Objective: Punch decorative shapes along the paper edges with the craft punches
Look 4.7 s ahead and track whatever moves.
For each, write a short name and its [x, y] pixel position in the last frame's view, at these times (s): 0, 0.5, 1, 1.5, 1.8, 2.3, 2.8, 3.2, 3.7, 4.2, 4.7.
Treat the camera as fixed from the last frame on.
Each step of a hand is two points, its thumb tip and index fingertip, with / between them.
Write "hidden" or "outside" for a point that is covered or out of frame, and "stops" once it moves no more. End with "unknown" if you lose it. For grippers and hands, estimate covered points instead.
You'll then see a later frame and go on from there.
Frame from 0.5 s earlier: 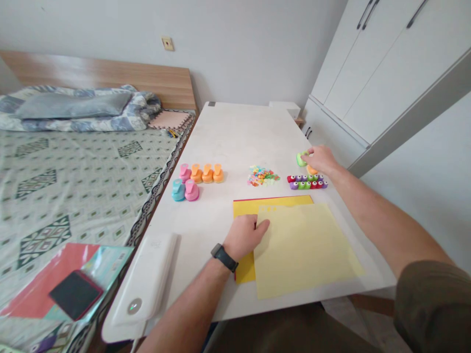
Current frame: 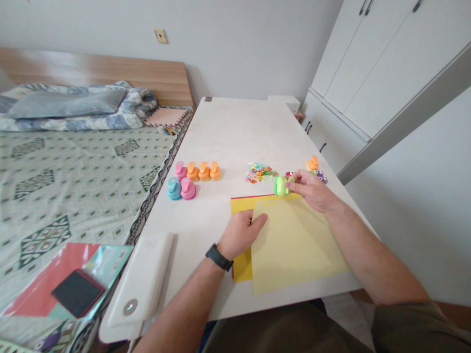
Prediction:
green craft punch: [281, 186] [285, 190] [283, 196] [282, 200] [281, 201] [281, 201] [282, 202] [281, 203] [281, 202] [283, 190] [287, 184]
right hand: [286, 185]/[292, 182] [290, 190]/[284, 181] [286, 197]/[282, 188] [284, 201]/[278, 190] [284, 202]/[277, 192] [283, 202]/[278, 193] [282, 202]/[278, 193] [280, 203]/[276, 194] [280, 199]/[278, 192] [287, 187]/[283, 181] [293, 178]/[289, 175]

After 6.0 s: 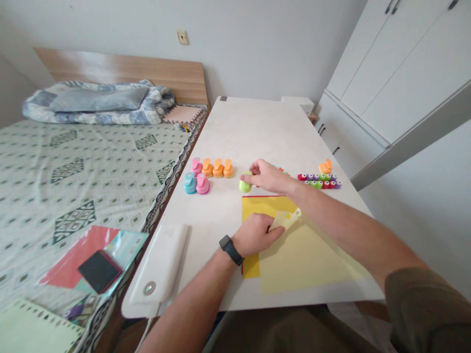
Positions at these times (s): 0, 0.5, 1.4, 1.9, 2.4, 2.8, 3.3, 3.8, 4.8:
green craft punch: [245, 183] [214, 186] stops
orange craft punch: [326, 168] [326, 168] [326, 168] [325, 168] [313, 164] [302, 190] [303, 194] [303, 199] [302, 201]
pale yellow paper sheet: [311, 252] [304, 254] [311, 247] [311, 246] stops
left hand: [283, 228]/[266, 235] [282, 228]/[265, 235] [281, 223]/[265, 232] [276, 217]/[262, 227] [275, 215]/[269, 226] [278, 213]/[272, 226] stops
right hand: [239, 178]/[248, 172] [204, 180]/[215, 183] [311, 151]/[316, 152] [324, 162]/[328, 164] [317, 158]/[321, 161] [307, 187]/[305, 181] [307, 191]/[301, 183] [305, 198]/[298, 192] [302, 199]/[297, 192]

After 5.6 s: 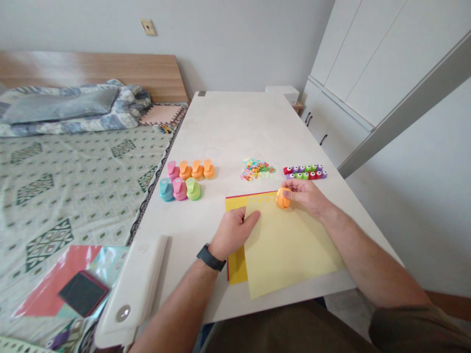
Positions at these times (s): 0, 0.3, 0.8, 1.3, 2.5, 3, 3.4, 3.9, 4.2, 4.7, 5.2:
orange craft punch: [283, 198] [281, 198] [289, 181] [290, 181] [276, 180] [274, 178] [280, 175] [278, 172] [269, 175] [235, 179] [232, 180]
pale yellow paper sheet: [294, 243] [293, 242] [291, 240] [292, 246] [292, 249] [292, 251] [293, 251] [291, 251] [290, 251] [291, 252] [295, 268]
left hand: [262, 214]/[257, 226] [260, 214]/[258, 225] [260, 213]/[260, 223] [269, 230]/[251, 238] [271, 241]/[263, 248] [270, 241]/[256, 248] [270, 241]/[255, 247] [270, 241]/[253, 247] [269, 241]/[253, 247] [269, 244]/[265, 249] [272, 255]/[273, 260]
right hand: [282, 194]/[281, 190] [281, 196]/[278, 188] [295, 175]/[291, 171] [297, 173]/[292, 171] [276, 187]/[282, 172] [282, 169]/[278, 174] [288, 163]/[276, 178] [285, 162]/[272, 179] [275, 163]/[265, 179] [232, 168]/[242, 173] [231, 170]/[239, 174]

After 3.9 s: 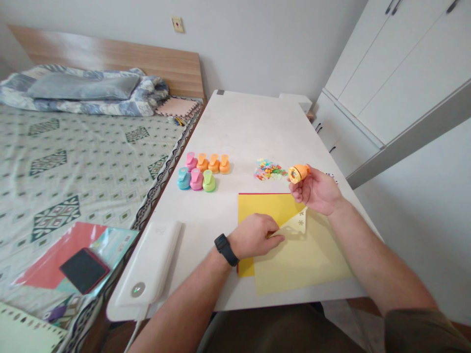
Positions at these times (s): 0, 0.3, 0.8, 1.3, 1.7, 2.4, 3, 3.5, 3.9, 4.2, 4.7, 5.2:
orange craft punch: [298, 174] [289, 175] [258, 174] [255, 175] [259, 173] [252, 178] [274, 172] [282, 165] [285, 166] [283, 165] [283, 164] [261, 171]
pale yellow paper sheet: [305, 249] [305, 249] [305, 250] [309, 265] [308, 264] [309, 266] [306, 266] [308, 266] stops
left hand: [284, 238]/[268, 242] [283, 238]/[268, 242] [283, 241]/[278, 245] [286, 251]/[286, 256] [284, 246]/[283, 252] [284, 248]/[282, 252] [284, 246]/[281, 250] stops
right hand: [306, 165]/[291, 179] [297, 164]/[285, 178] [257, 164]/[264, 170] [255, 166]/[261, 171] [259, 162]/[266, 169] [252, 168]/[256, 174] [271, 162]/[263, 177] [282, 150]/[280, 161] [284, 153]/[285, 164] [281, 151]/[282, 163] [283, 150]/[284, 162] [261, 160]/[260, 169]

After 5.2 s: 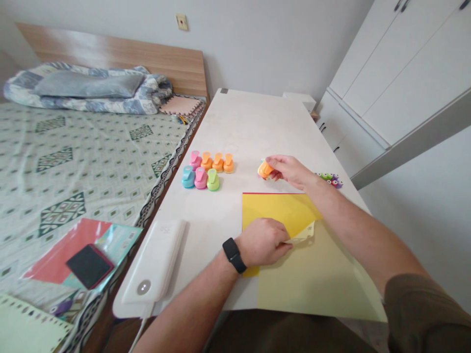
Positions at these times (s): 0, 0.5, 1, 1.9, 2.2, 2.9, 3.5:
orange craft punch: [266, 171] [229, 182] [226, 178] [227, 173] stops
pale yellow paper sheet: [316, 268] [312, 273] [310, 273] [312, 274] [312, 275] [308, 259] [307, 251]
left hand: [290, 247]/[285, 249] [290, 246]/[282, 247] [290, 247]/[277, 247] [288, 245]/[278, 246] [288, 245]/[276, 246] [280, 224]/[269, 231] [279, 219]/[275, 216]
right hand: [267, 160]/[265, 169] [218, 175]/[228, 181] [224, 178]/[230, 177] [213, 203]/[211, 198] [216, 198]/[214, 194] [357, 236]/[347, 226] [392, 268]/[390, 259]

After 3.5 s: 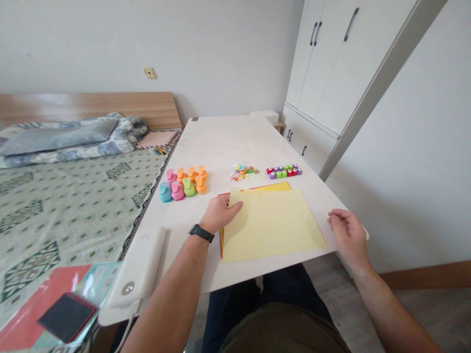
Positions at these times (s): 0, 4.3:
left hand: [242, 203]/[242, 204] [218, 340]/[223, 316]
right hand: [333, 217]/[334, 212] [308, 275]/[307, 276]

